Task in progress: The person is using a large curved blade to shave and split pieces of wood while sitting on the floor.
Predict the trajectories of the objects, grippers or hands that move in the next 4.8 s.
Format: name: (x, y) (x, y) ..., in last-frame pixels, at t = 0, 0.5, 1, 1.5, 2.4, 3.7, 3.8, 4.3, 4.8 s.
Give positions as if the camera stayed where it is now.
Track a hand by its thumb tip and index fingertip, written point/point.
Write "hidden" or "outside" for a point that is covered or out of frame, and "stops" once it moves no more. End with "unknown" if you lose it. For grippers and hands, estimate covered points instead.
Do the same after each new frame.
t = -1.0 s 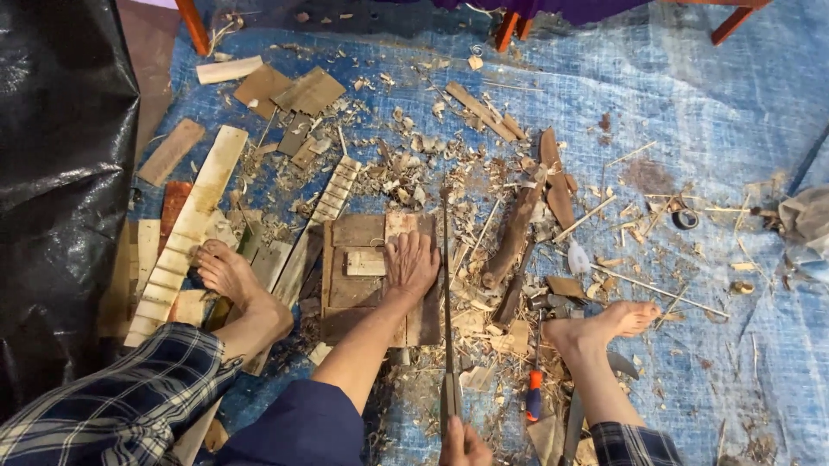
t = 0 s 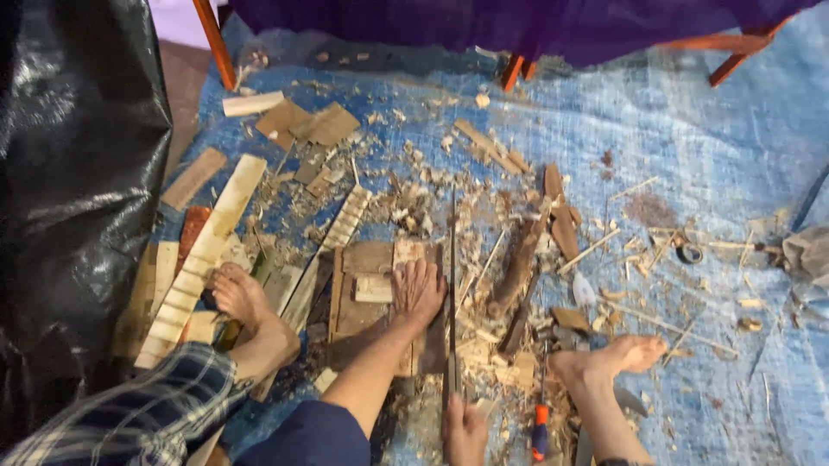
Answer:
long hand saw: (453, 324) (454, 355) (457, 353) (453, 319) (455, 344) (455, 349) (452, 322) (455, 358) (449, 350)
left hand: (439, 275)/(431, 275) (440, 274)/(432, 274) (440, 274)/(431, 275) (439, 273)/(429, 271) (437, 271)/(427, 274) (438, 271)/(429, 275) (439, 273)/(429, 275) (417, 242)/(415, 256) (401, 215)/(395, 207)
right hand: (658, 337)/(659, 353) (652, 350)/(640, 353) (654, 339)/(651, 347) (646, 349)/(614, 353) (647, 330)/(647, 349) (637, 311)/(634, 351) (618, 315)/(635, 350) (646, 321)/(649, 341) (627, 305)/(638, 336)

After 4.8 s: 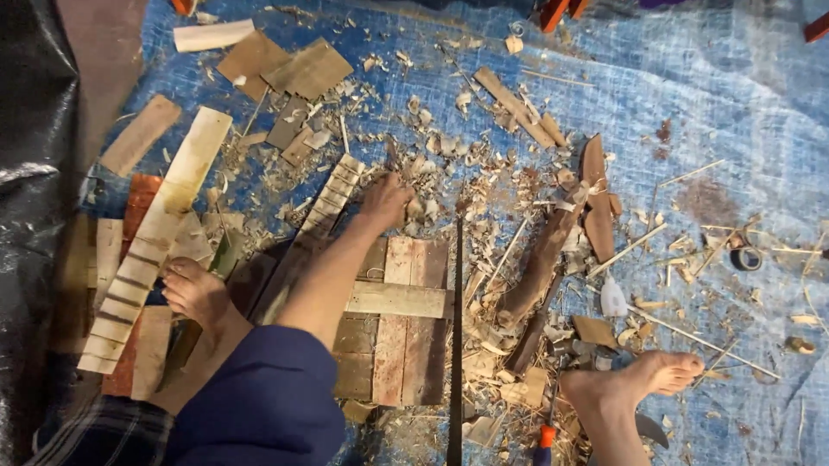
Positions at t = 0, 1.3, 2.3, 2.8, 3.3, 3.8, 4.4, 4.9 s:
long hand saw: (457, 369) (455, 354) (454, 384) (456, 376) (455, 375) (454, 393) stops
left hand: (412, 198)/(405, 185) (445, 268)/(437, 273) (440, 272)/(435, 279) stops
right hand: (690, 356)/(690, 383) (705, 399)/(704, 392) (681, 370)/(680, 412) (716, 388)/(696, 405) (713, 417)/(690, 406) (713, 418)/(697, 398) (720, 419)/(703, 404) (712, 392)/(699, 389)

